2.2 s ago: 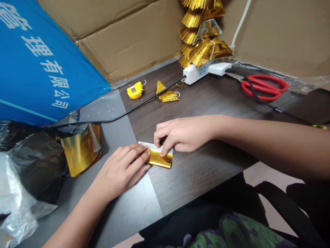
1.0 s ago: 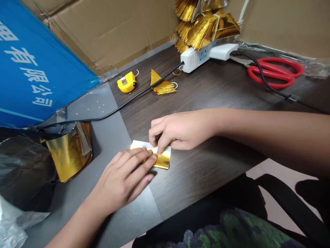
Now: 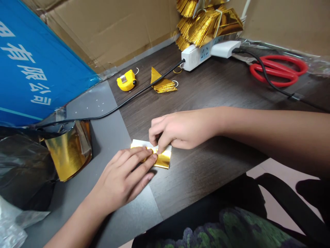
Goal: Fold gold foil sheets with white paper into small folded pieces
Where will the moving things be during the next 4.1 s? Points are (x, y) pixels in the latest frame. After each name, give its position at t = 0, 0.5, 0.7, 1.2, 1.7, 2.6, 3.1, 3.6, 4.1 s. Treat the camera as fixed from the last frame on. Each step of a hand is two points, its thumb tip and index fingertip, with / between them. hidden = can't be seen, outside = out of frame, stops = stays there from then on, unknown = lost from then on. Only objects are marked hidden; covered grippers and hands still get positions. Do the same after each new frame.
left hand: (150, 172)/(157, 158) (150, 171)/(157, 158) (150, 171)/(157, 158) (150, 170)/(157, 159) (150, 170)/(157, 159) (146, 172)/(153, 159) (143, 171)/(149, 158) (136, 161)/(138, 151) (138, 166)/(139, 154)
right hand: (170, 139)/(161, 159) (168, 140)/(160, 159) (168, 141)/(161, 159) (166, 146)/(162, 157) (164, 149)/(161, 157) (155, 158)/(160, 160) (159, 155)/(158, 160) (158, 156)/(160, 160) (156, 157)/(150, 160)

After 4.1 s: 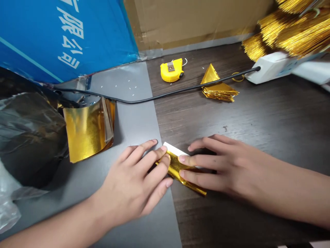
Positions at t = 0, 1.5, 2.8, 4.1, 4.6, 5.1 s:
folded gold foil sheet with white edge: (183, 169) (182, 168) outside (177, 161) (178, 166) (169, 192)
left hand: (168, 178)/(169, 161) (158, 171)/(150, 174) (140, 178)/(149, 184) (148, 159)/(163, 142) (160, 187)/(167, 182) (157, 199)/(162, 194)
right hand: (199, 179)/(183, 175) (210, 190)/(185, 198) outside (188, 162)/(186, 141) (185, 166)/(183, 143) (188, 184)/(169, 163)

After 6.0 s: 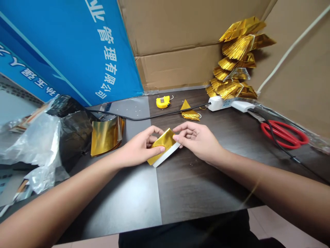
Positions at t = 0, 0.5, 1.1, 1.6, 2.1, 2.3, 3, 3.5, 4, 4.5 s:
folded gold foil sheet with white edge: (164, 148) (171, 154) (169, 153) (165, 154) stops
left hand: (168, 148)/(164, 138) (169, 153)/(169, 154) (164, 150)/(163, 149) (160, 146)/(156, 144) (157, 147)/(153, 147) (155, 148)/(156, 147) (154, 153)/(159, 150) (155, 154)/(157, 150) (154, 155)/(158, 154) (154, 153)/(157, 150)
right hand: (172, 138)/(173, 133) (174, 147)/(172, 145) (173, 149)/(169, 147) (173, 152)/(164, 155) (175, 153)/(157, 154) (173, 153)/(155, 154) (168, 154)/(156, 155) stops

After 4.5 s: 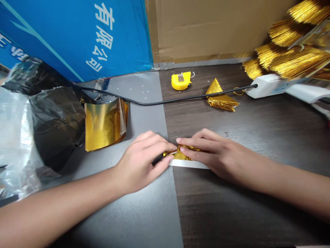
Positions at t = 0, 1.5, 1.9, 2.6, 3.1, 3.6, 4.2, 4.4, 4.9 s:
left hand: (172, 155)/(177, 151) (170, 151)/(172, 139) (170, 152)/(171, 139) (168, 152)/(169, 138) (170, 152)/(171, 138) stops
right hand: (196, 158)/(176, 155) (198, 158)/(188, 147) (194, 162)/(186, 139) (287, 81)/(299, 63) (285, 77)/(302, 64) (308, 79)/(303, 63) (320, 80)/(311, 62) (320, 80)/(310, 65) (320, 81)/(310, 64)

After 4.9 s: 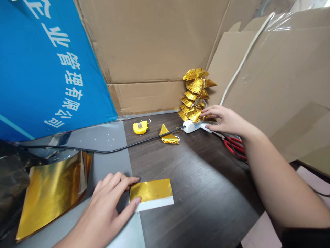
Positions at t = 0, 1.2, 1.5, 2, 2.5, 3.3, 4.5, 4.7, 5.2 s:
folded gold foil sheet with white edge: (151, 194) (153, 194) (153, 193) (151, 191) (154, 187) (150, 192) (151, 192) (151, 192) (154, 198)
left hand: (140, 196)/(138, 183) (139, 197)/(139, 182) (139, 196)/(137, 186) (137, 200)/(135, 200) (129, 197)/(133, 198) (128, 197)/(134, 200) (132, 195)/(130, 196) (133, 192)/(129, 196) (138, 190)/(135, 195)
right hand: (205, 126)/(200, 118) (180, 151)/(175, 145) (162, 199)/(158, 176) (163, 190)/(170, 188) (166, 180)/(169, 186) (164, 186)/(161, 192) (152, 196)/(159, 193) (151, 198)/(156, 192) (152, 199)/(166, 199)

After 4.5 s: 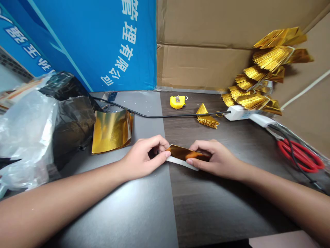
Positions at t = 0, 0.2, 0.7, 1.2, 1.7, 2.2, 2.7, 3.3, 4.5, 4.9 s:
folded gold foil sheet with white edge: (186, 157) (186, 157) (186, 163) (185, 165) (185, 164) (186, 164) (185, 165) (185, 164) stops
left hand: (169, 152)/(167, 154) (169, 151)/(165, 153) (172, 153)/(167, 155) (171, 154)/(169, 155) (170, 154)/(169, 153) (172, 156)/(172, 157) (171, 158)/(174, 158) (167, 154)/(172, 160) (163, 155)/(173, 160) (162, 153)/(171, 161)
right hand: (186, 161)/(191, 161) (185, 162)/(188, 159) (184, 163)/(198, 168) (184, 163)/(183, 150) (184, 169)/(175, 164) (185, 166)/(177, 162) (187, 169)/(178, 166) (187, 168)/(180, 168) (187, 166)/(176, 167) (187, 166)/(177, 166)

